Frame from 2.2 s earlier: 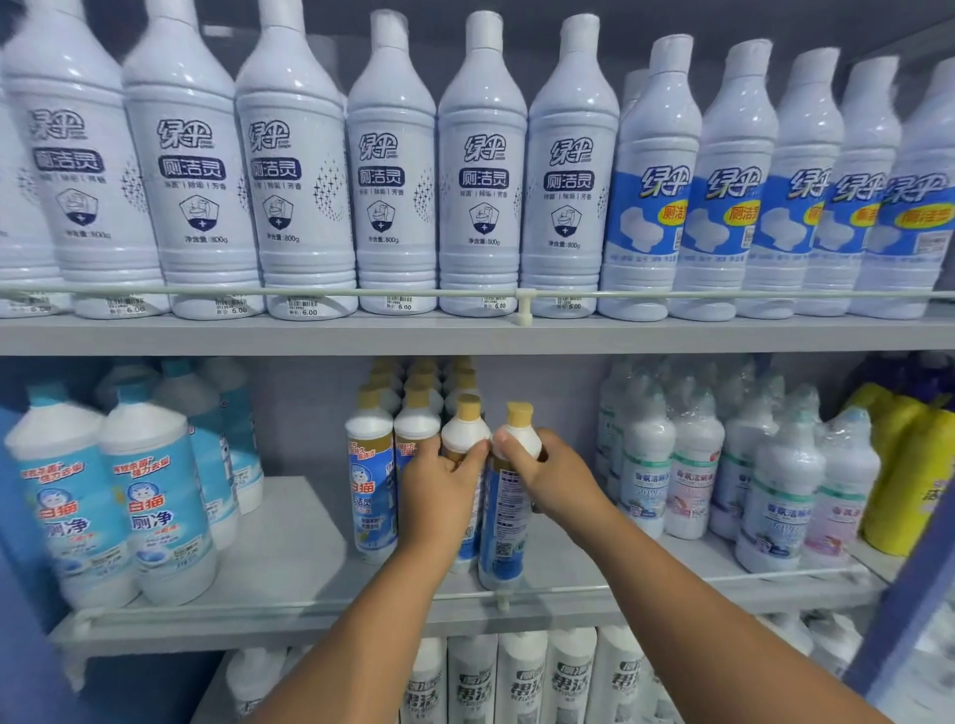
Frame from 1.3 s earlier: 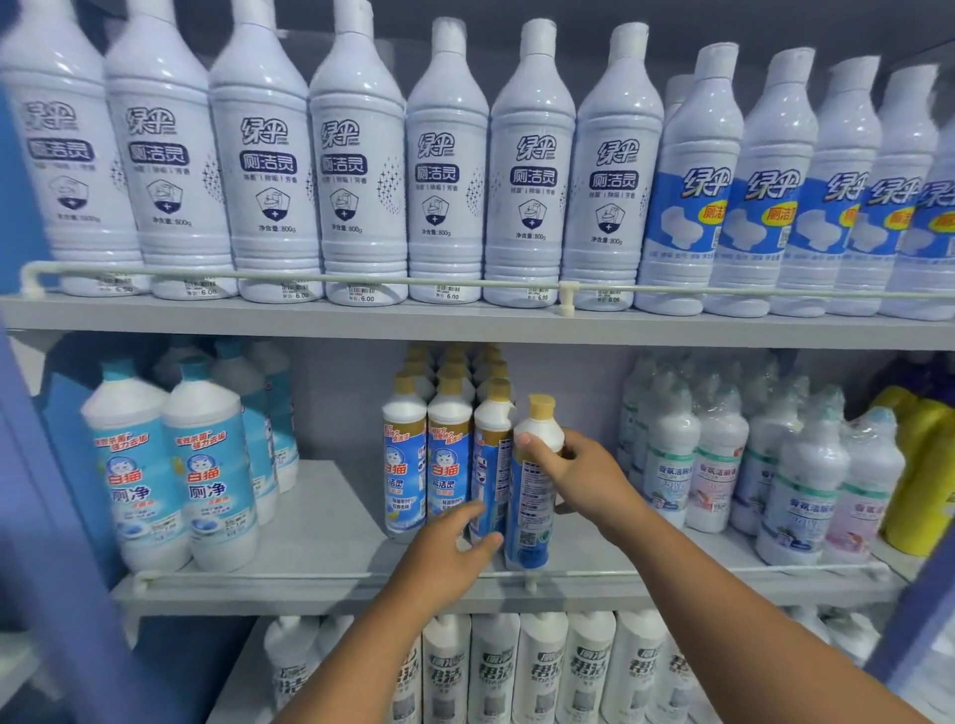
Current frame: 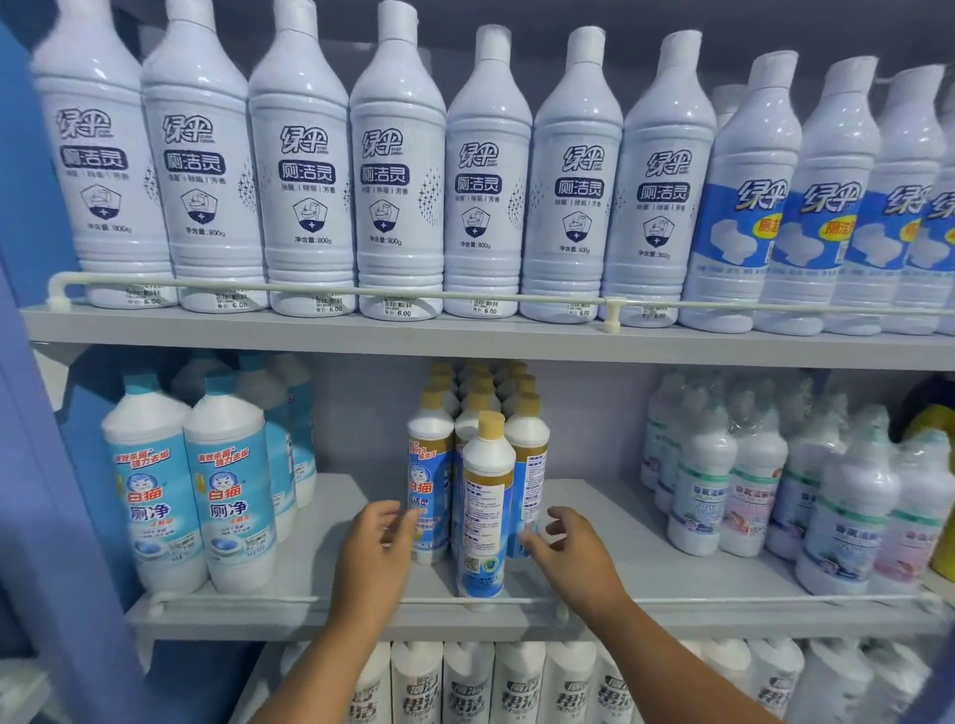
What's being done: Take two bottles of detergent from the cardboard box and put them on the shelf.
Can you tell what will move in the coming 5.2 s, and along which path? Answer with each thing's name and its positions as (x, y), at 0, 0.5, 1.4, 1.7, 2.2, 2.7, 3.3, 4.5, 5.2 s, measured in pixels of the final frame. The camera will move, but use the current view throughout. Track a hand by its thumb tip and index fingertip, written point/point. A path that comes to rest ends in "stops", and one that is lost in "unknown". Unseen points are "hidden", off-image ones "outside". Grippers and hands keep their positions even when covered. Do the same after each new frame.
blue-label detergent bottle with yellow cap: (485, 511) (485, 511) (485, 511) (485, 511) (485, 511) (485, 511) (489, 508) (511, 506) (538, 506)
left hand: (417, 517)/(406, 509) (437, 532)/(427, 513) (436, 534)/(426, 503) (436, 534)/(423, 504) (435, 534)/(424, 505) (437, 534)/(428, 512) (435, 532)/(416, 512) (528, 575)/(500, 539) (561, 581)/(522, 543)
right hand: (522, 530)/(546, 506) (502, 538)/(522, 513) (509, 535)/(525, 502) (513, 535)/(523, 508) (512, 534)/(527, 500) (524, 525)/(540, 494) (463, 546)/(499, 516) (564, 579)/(567, 521) (564, 583)/(583, 525)

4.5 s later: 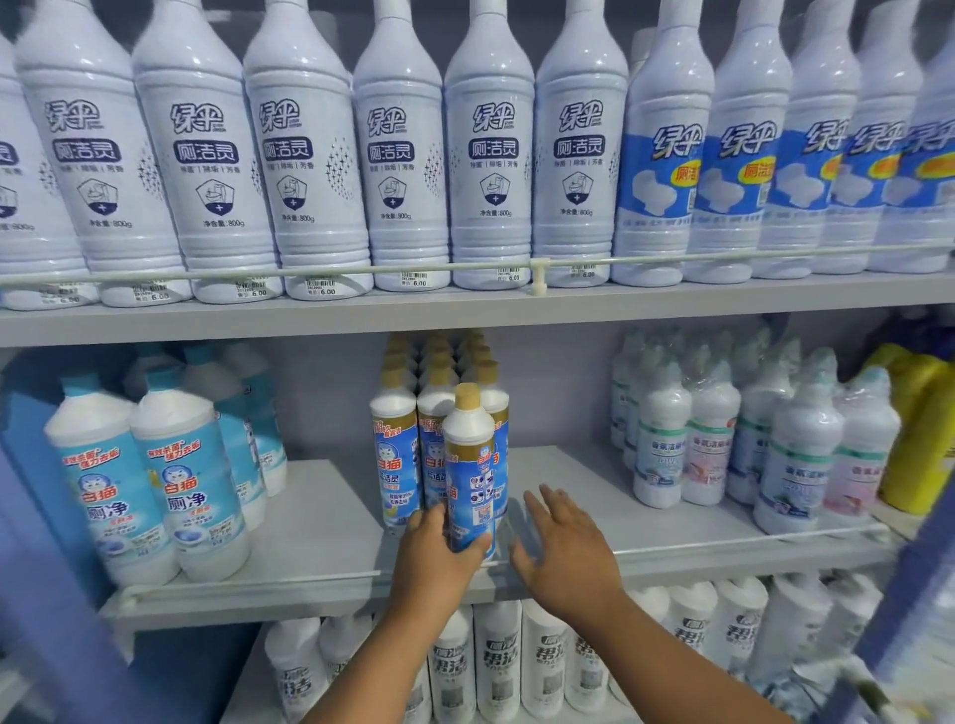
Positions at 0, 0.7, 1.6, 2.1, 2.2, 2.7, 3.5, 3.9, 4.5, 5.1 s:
blue-label detergent bottle with yellow cap: (470, 475) (494, 473) stops
left hand: (489, 539)/(463, 507) (520, 542)/(482, 509) (493, 569)/(467, 511) outside/(512, 686) outside outside outside outside outside outside
right hand: (519, 540)/(528, 485) (523, 543)/(542, 487) (532, 605)/(555, 532) outside/(642, 700) outside outside outside outside outside outside

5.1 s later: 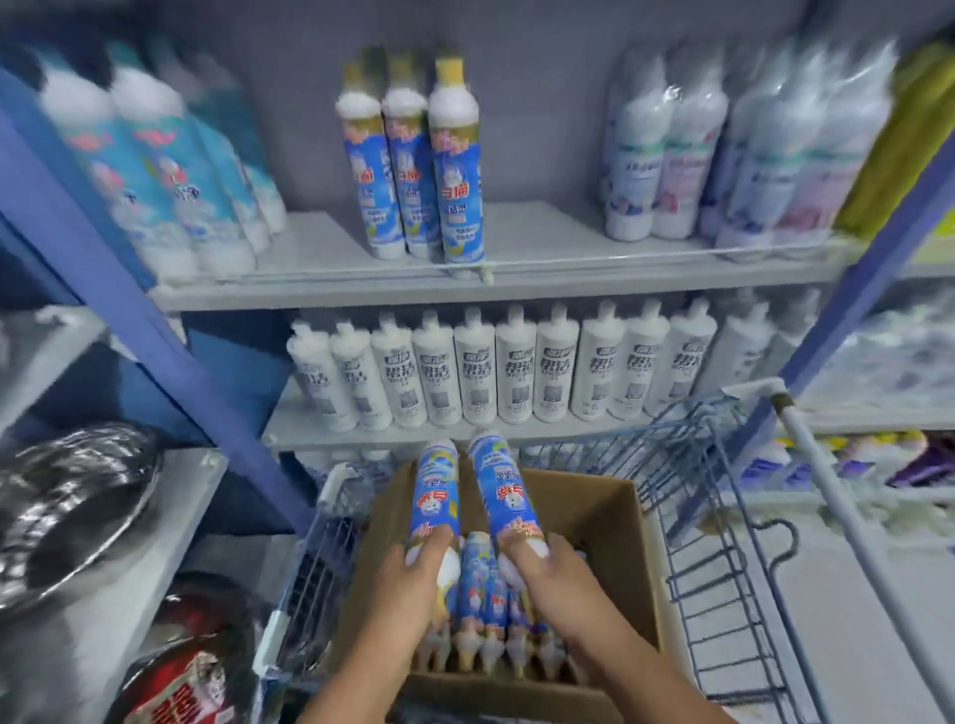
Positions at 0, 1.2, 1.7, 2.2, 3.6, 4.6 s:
blue-label detergent bottle with yellow cap: (436, 515) (304, 231) (284, 203) (300, 146) (342, 160) (336, 164)
blue-label detergent bottle with yellow cap: (507, 505) (368, 237) (336, 199) (350, 148) (404, 174) (398, 176)
left hand: (452, 523)/(442, 542) (316, 221)/(329, 212) (322, 235)/(309, 196) (323, 74)/(329, 133) (354, 85)/(358, 82) (372, 91)/(342, 100)
right hand: (505, 526)/(515, 556) (364, 244)/(385, 281) (317, 241)/(357, 196) (335, 94)/(375, 126) (381, 83)/(406, 86) (371, 79)/(399, 77)

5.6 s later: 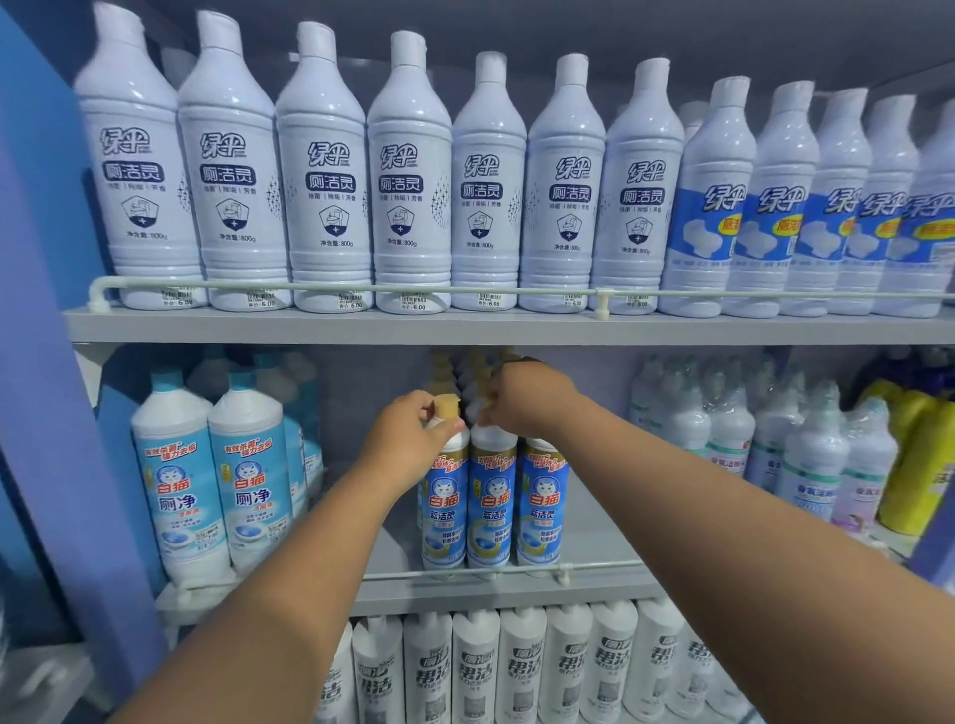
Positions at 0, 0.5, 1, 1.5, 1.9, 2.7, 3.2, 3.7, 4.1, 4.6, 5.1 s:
left hand: (460, 418)/(443, 413) (462, 535)/(415, 493) (464, 533)/(449, 500) (467, 529)/(448, 493) (467, 533)/(432, 499) (461, 518)/(441, 490) (462, 514)/(444, 491) (459, 525)/(443, 500) (458, 533)/(449, 505) (481, 604)/(449, 547) outside
right hand: (476, 414)/(497, 404) (553, 497)/(589, 467) (526, 529)/(536, 498) (521, 528)/(526, 491) (519, 527)/(536, 494) (507, 391)/(512, 364) (484, 400)/(483, 390) (523, 523)/(538, 492) (527, 528)/(539, 499) (573, 618)/(584, 562) outside

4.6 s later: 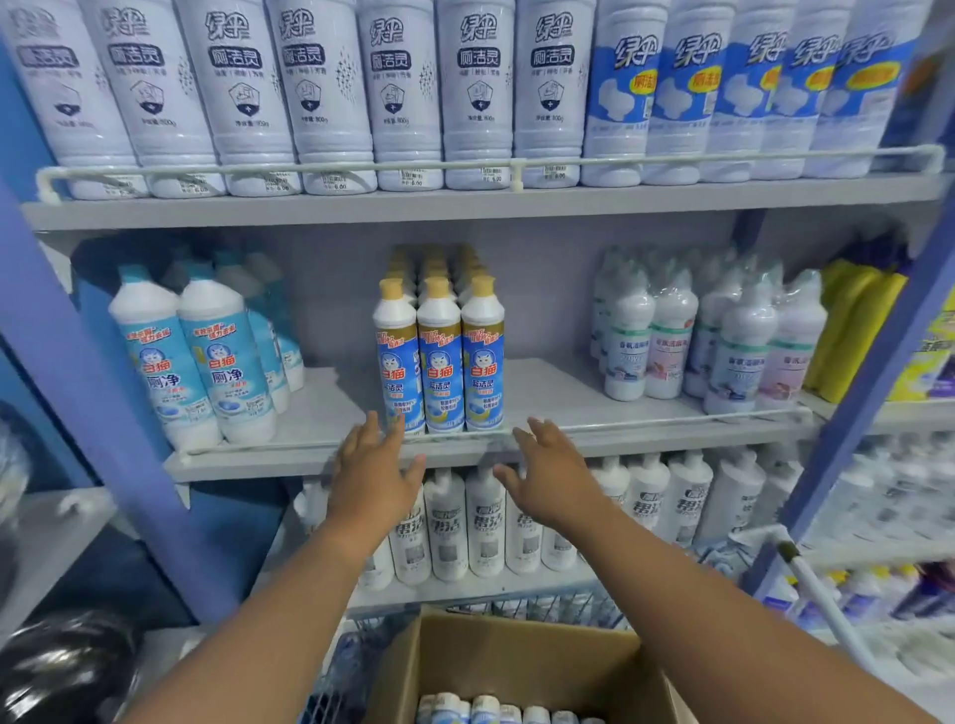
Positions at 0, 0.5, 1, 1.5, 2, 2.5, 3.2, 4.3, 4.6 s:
blue-label detergent bottle with yellow cap: hidden outside outside outside outside outside (524, 704) (547, 439) (539, 425)
blue-label detergent bottle with yellow cap: hidden outside outside outside outside outside (576, 712) (583, 437) (577, 424)
left hand: (422, 454)/(398, 413) (512, 672)/(477, 613) outside outside outside outside (531, 719)/outside (550, 424)/(549, 443) (550, 426)/(550, 432)
right hand: (499, 462)/(518, 423) (566, 698)/(574, 630) outside/(574, 718) outside outside outside outside (591, 436)/(580, 462) (578, 429)/(576, 434)

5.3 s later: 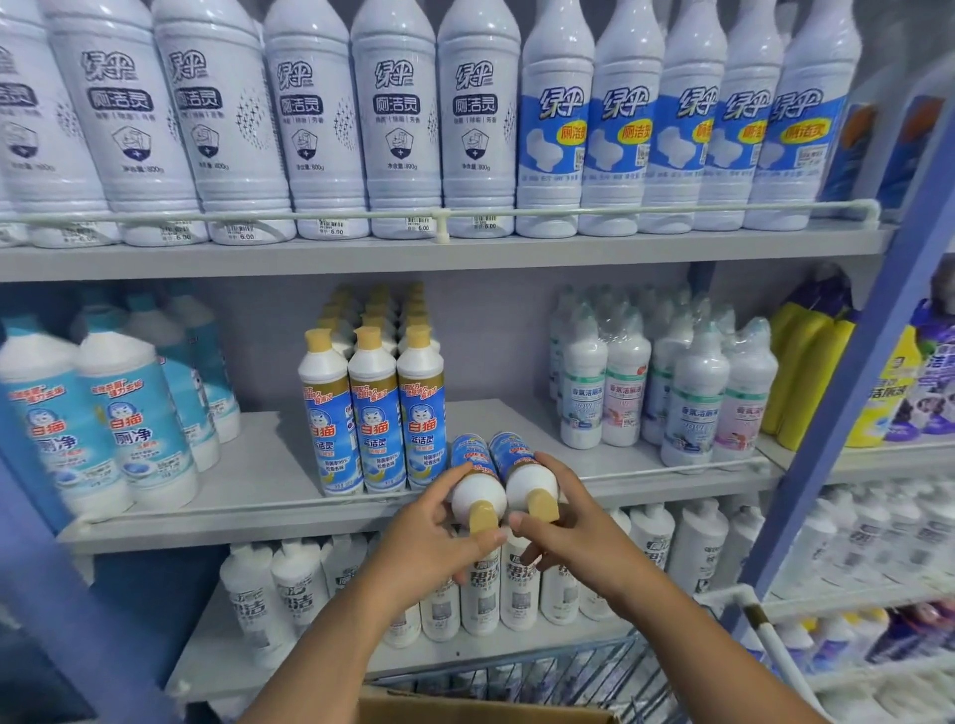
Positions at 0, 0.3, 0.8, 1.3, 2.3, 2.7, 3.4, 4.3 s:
blue-label detergent bottle with yellow cap: (475, 481) (479, 448) (478, 411) (467, 405) stops
blue-label detergent bottle with yellow cap: (524, 475) (535, 446) (519, 410) (509, 404) stops
left hand: (505, 537)/(481, 463) (505, 458)/(497, 435) (498, 338)/(466, 343) (479, 330)/(480, 312) (476, 339)/(473, 333) (489, 342)/(478, 327) (496, 347)/(465, 331) (485, 354)/(466, 332)
right hand: (509, 518)/(526, 452) (515, 455)/(529, 427) (511, 347)/(544, 381) (490, 339)/(533, 359) (505, 338)/(522, 339) (512, 334)/(506, 320) (505, 336)/(512, 327) (498, 334)/(520, 328)

